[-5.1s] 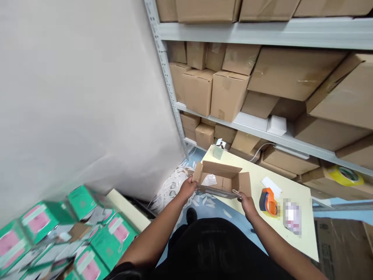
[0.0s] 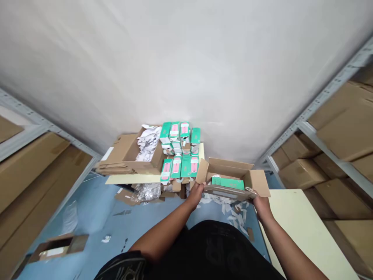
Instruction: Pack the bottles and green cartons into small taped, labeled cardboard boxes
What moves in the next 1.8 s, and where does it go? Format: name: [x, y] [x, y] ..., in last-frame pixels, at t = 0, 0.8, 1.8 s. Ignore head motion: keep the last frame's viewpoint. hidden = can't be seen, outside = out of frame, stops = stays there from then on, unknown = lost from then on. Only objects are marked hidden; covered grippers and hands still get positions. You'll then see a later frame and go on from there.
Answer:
green carton with pink picture: hidden [178, 167] [183, 160]

